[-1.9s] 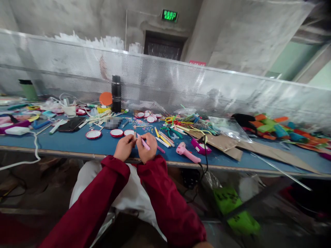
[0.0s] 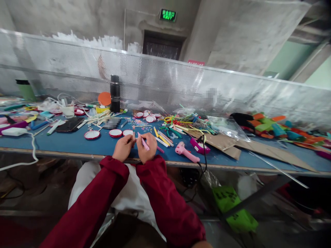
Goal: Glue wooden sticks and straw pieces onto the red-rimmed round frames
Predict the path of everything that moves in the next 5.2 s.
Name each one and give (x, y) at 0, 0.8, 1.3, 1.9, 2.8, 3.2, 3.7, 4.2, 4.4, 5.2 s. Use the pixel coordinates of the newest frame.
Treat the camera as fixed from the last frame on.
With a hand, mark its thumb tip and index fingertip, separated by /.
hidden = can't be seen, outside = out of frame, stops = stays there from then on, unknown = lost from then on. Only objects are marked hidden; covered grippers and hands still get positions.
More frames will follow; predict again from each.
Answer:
pink marker pen: (144, 142) (155, 137) (150, 139) (146, 138) (157, 137) (161, 138) (165, 138) stops
small wooden stick: (133, 133) (133, 134) (134, 131) (133, 131) (123, 129) (122, 130) (124, 131) (128, 132) (128, 134) (130, 133)
translucent pen cap: hidden (139, 139) (137, 139) (138, 139) (152, 135) hidden hidden hidden hidden hidden
red-rimmed round frame: (128, 133) (128, 133) (128, 133) (128, 133) (128, 133) (128, 133) (129, 128) (141, 126) (144, 129) (141, 134)
left hand: (135, 139)/(133, 145) (134, 135)/(135, 139) (134, 134)/(136, 136) (134, 134)/(136, 136) (126, 131)/(127, 130) (124, 135)/(119, 134) (123, 136)/(121, 137) (128, 136)/(124, 138) (129, 137)/(125, 138) (141, 144)/(138, 139)
right hand: (140, 136)/(139, 139) (155, 137)/(152, 136) (150, 139)/(149, 139) (148, 138)/(146, 137) (158, 136)/(157, 137) (143, 136)/(146, 134) (128, 135)/(134, 129) (141, 138)/(144, 129) (143, 140)/(146, 130) (141, 149)/(145, 130)

